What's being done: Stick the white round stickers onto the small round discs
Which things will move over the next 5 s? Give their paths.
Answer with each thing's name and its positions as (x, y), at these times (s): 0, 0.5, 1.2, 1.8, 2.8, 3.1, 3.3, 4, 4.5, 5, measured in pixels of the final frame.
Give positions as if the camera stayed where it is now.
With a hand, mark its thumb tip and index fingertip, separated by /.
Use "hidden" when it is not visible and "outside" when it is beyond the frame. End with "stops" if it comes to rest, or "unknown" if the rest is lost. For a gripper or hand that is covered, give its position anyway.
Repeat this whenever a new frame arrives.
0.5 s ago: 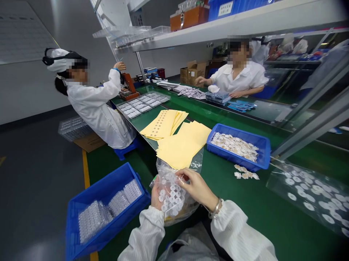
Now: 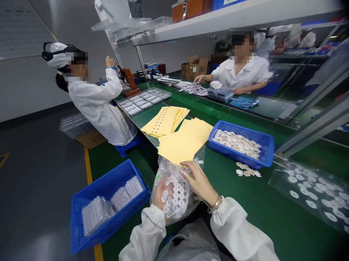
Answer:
clear plastic bag of white round stickers: (175, 194) (173, 205) (171, 220) (242, 234) outside (325, 260) (315, 251) (312, 241) (316, 243) (328, 246)
stack of plain yellow backing sheets: (184, 141) (186, 140) (189, 131) (187, 127) stops
right hand: (182, 172)/(179, 166) (182, 167)/(183, 157) (191, 154)/(192, 145) (278, 215)/(265, 209) outside outside outside outside outside outside

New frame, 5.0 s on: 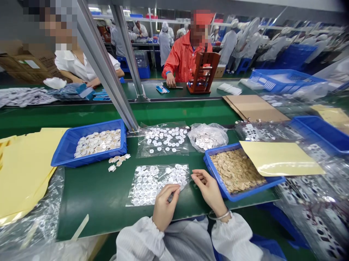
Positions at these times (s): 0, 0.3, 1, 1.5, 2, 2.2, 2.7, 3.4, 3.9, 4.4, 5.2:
clear plastic bag of white round stickers: (158, 184) (158, 184) (159, 183) (161, 184) (162, 183) (162, 182) (165, 182) (165, 185) (165, 185) (171, 188) (145, 193)
left hand: (178, 190)/(183, 191) (179, 187)/(182, 190) (180, 179)/(182, 185) (184, 182)/(186, 188) (171, 193)/(178, 189) (175, 203)/(178, 189) (159, 206)/(164, 202) (168, 204)/(174, 203) (152, 214)/(152, 195) (154, 219)/(161, 210) (129, 214)/(130, 213)
right hand: (193, 176)/(192, 173) (189, 185)/(185, 184) (194, 193)/(189, 195) (187, 189)/(191, 193) (188, 188)/(193, 195) (190, 191)/(195, 196) (194, 192)/(197, 197) (195, 191)/(194, 197) (194, 185)/(197, 185) (196, 173)/(201, 179) (152, 162)/(152, 162)

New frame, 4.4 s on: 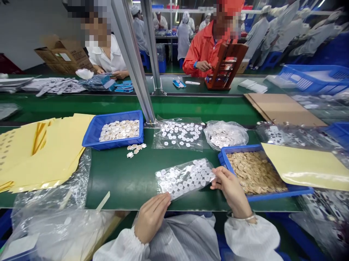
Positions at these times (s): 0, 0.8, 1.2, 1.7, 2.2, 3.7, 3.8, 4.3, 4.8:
clear plastic bag of white round stickers: (184, 179) (160, 180) (165, 178) (175, 178) stops
left hand: (167, 205)/(174, 198) (144, 196)/(145, 196) (157, 198)/(156, 194) (162, 201)/(160, 199) (166, 173)/(162, 179) (154, 192)/(155, 198) (154, 191)/(154, 198) (159, 212)/(158, 225) (159, 212)/(162, 218)
right hand: (212, 168)/(216, 175) (167, 152)/(168, 152) (183, 176)/(182, 171) (189, 180)/(190, 177) (176, 193)/(173, 192) (164, 215)/(164, 208) stops

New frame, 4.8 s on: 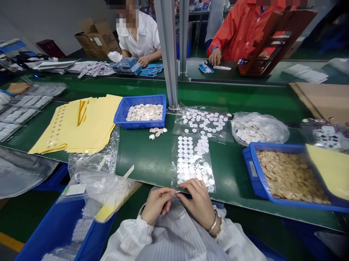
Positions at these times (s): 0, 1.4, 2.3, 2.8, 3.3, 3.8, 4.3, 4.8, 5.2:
clear plastic bag of white round stickers: (194, 164) (191, 162) (191, 160) (190, 164) (199, 165) (191, 164) (197, 152) stops
small round gold-rimmed disc: hidden hidden hidden hidden hidden hidden hidden (149, 137) (160, 143)
left hand: (176, 190)/(177, 196) (170, 148)/(179, 137) (171, 146)/(180, 136) (172, 145)/(179, 138) (172, 143)/(179, 136) (171, 143)/(178, 136) (175, 145)/(181, 138) (151, 139)/(151, 135) (158, 140)/(162, 142)
right hand: (179, 192)/(180, 189) (210, 131)/(204, 133) (178, 179)/(183, 166) (193, 169)/(191, 172) (239, 189)/(238, 183) (212, 174)/(218, 160) (216, 179)/(221, 166) unknown

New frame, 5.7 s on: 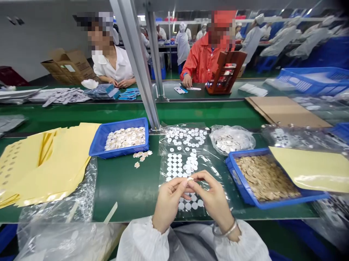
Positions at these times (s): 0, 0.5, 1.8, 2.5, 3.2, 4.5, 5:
small round gold-rimmed disc: (190, 179) (197, 179) (202, 179) (206, 181) (208, 181) (206, 182) (202, 197)
left hand: (191, 180)/(195, 182) (198, 179)/(201, 181) (202, 184)/(207, 180) (205, 186)/(210, 180) (206, 186)/(213, 181) (207, 186)/(210, 186) (205, 200)/(208, 194)
right hand: (191, 180)/(190, 182) (203, 181)/(199, 182) (208, 180)/(207, 182) (213, 181)/(211, 184) (213, 183)/(212, 184) (211, 184)/(210, 185) (207, 197)/(204, 203)

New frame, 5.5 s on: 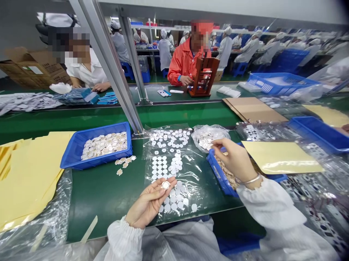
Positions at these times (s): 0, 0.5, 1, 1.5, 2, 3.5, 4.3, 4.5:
small round gold-rimmed disc: (166, 185) (170, 183) (179, 186) (174, 191) (176, 188) (183, 183) (177, 176) (180, 181)
white round sticker: hidden hidden hidden hidden hidden (184, 203) (182, 193) (192, 189)
left hand: (164, 190)/(165, 178) (160, 177)/(171, 173) (169, 182)/(180, 178) (171, 188)/(175, 181) (170, 185)/(180, 180) (179, 182)/(182, 177) (174, 176)/(175, 170) (179, 181)/(179, 174)
right hand: (215, 149)/(212, 148) (218, 169)/(217, 166) (178, 189)/(179, 184) (177, 190)/(170, 186) (179, 190)/(176, 185) (190, 203)/(184, 205) (183, 196)/(182, 193) (192, 192)/(191, 186)

